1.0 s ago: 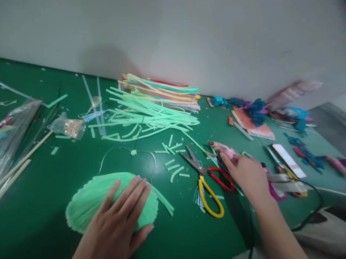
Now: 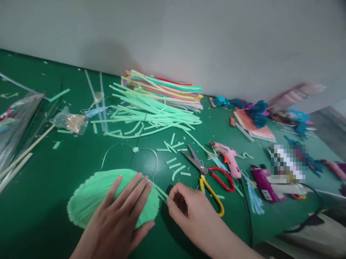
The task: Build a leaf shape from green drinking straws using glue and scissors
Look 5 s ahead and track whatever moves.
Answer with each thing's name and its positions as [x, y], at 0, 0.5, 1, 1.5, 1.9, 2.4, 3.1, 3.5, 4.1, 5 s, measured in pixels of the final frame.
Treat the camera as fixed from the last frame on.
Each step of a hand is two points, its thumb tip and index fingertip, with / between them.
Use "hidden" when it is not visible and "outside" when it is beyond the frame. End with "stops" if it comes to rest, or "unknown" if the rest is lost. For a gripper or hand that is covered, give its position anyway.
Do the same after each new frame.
left hand: [153, 217]/[156, 186] [153, 218]/[156, 187] [154, 218]/[154, 191] [153, 216]/[152, 192] [153, 218]/[154, 191] [153, 218]/[155, 192] [154, 219]/[153, 189] [153, 218]/[153, 187] [151, 215]/[155, 191] [143, 217]/[150, 192]
right hand: [172, 198]/[173, 206] [170, 203]/[166, 209] [158, 192]/[160, 196] [147, 184]/[147, 181] [177, 209]/[176, 210] [165, 203]/[164, 209] [155, 234]/[164, 198] outside/[159, 193] outside/[153, 194] [140, 240]/[154, 199]

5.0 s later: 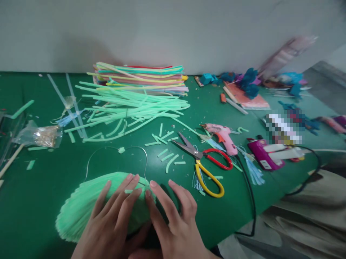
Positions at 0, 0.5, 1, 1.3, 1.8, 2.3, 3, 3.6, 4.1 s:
left hand: [141, 217]/[143, 191] [127, 213]/[126, 183] [135, 220]/[140, 183] [139, 220]/[142, 187] [143, 221]/[146, 187] [140, 220]/[146, 189] [140, 220]/[145, 191] [137, 218]/[145, 189] [139, 217]/[146, 191]
right hand: [137, 243]/[147, 197] [154, 192]/[149, 181] [153, 192]/[147, 195] [154, 195]/[146, 192] [157, 200]/[151, 195] [151, 191]/[140, 204] [148, 184]/[149, 191] [152, 191]/[150, 194] [142, 203]/[138, 198]

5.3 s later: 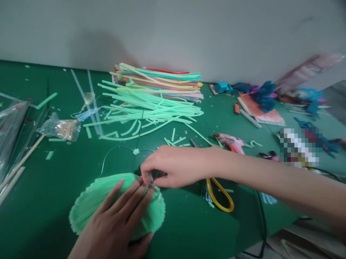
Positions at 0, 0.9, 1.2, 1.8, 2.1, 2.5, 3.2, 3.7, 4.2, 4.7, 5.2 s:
green leaf shape on a wire frame: [117, 206] [117, 206] [117, 206] [117, 206] [117, 206] [117, 206] [117, 206] [117, 206] [127, 208] [132, 191] [178, 133]
left hand: [150, 223]/[156, 192] [150, 221]/[156, 193] [151, 226]/[155, 196] [149, 223]/[153, 198] [150, 222]/[156, 196] [151, 223]/[156, 197] [143, 223]/[153, 197] [137, 223]/[141, 194] [122, 173]/[115, 163] [109, 165]/[95, 149] [118, 199]/[120, 179]
right hand: [156, 181]/[150, 187] [161, 192]/[161, 187] [160, 200]/[165, 192] [155, 195]/[163, 189] [167, 200]/[165, 195] [162, 225]/[157, 196] [159, 226]/[156, 194] [175, 192]/[168, 183] [169, 189]/[166, 186] [169, 186]/[165, 189] [205, 187]/[212, 172]

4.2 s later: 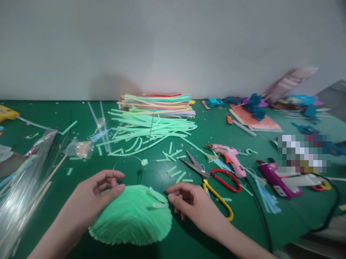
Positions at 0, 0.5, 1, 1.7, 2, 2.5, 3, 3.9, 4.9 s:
green leaf shape on a wire frame: [131, 214] [135, 198] [165, 148] [156, 149] [153, 154] [153, 152] [160, 148] [169, 148] [171, 149]
left hand: [127, 182]/[121, 175] [118, 174]/[107, 163] [124, 195]/[125, 185] [138, 171]/[143, 169] [137, 173]/[138, 171] [142, 176]/[139, 181] [149, 183]/[150, 184] [147, 179]/[147, 179] [150, 181]/[148, 187]
right hand: [166, 196]/[165, 195] [165, 192]/[163, 195] [188, 188]/[183, 172] [175, 195]/[168, 182] [179, 174]/[180, 154] [157, 186]/[161, 192] [157, 184]/[158, 190] [157, 186]/[157, 194] [157, 184]/[157, 185]

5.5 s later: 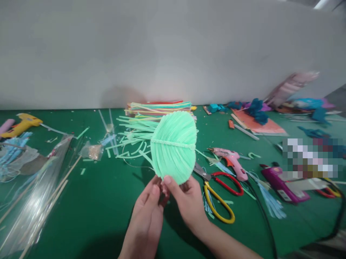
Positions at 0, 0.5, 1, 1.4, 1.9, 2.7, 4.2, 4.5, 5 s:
green leaf shape on a wire frame: [174, 147] [157, 159] [136, 166] [133, 189] [136, 200] [138, 205] [140, 205] [140, 200] [141, 201]
right hand: [165, 177]/[166, 181] [182, 158]/[183, 170] [169, 166]/[168, 173] [166, 170]/[168, 175] [157, 193]/[160, 187] [159, 190]/[163, 184] [162, 198]/[162, 190] [162, 186]/[165, 183] [161, 186]/[166, 182]

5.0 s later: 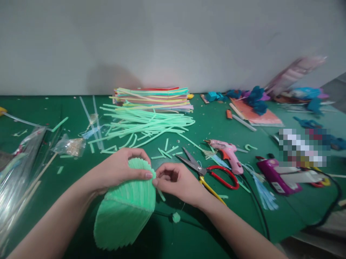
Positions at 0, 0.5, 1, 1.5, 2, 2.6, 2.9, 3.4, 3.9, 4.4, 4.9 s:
green leaf shape on a wire frame: [126, 205] [132, 205] [134, 204] [136, 199] [134, 196] [133, 196] [130, 197] [126, 188] [91, 200] hidden [111, 173]
left hand: [150, 173]/[149, 168] [153, 168]/[154, 169] [157, 167]/[155, 166] [156, 179]/[156, 172] [153, 176]/[153, 169] [154, 169]/[154, 163] [149, 157]/[146, 159] [136, 143]/[138, 148] unknown
right hand: [150, 187]/[156, 181] [153, 177]/[158, 175] [155, 174]/[160, 172] [160, 169]/[162, 171] [160, 168]/[159, 170] [155, 186]/[159, 177] [156, 176]/[158, 176] [173, 158]/[154, 172] [125, 204]/[129, 203] [131, 164]/[124, 175] [124, 128]/[134, 135]

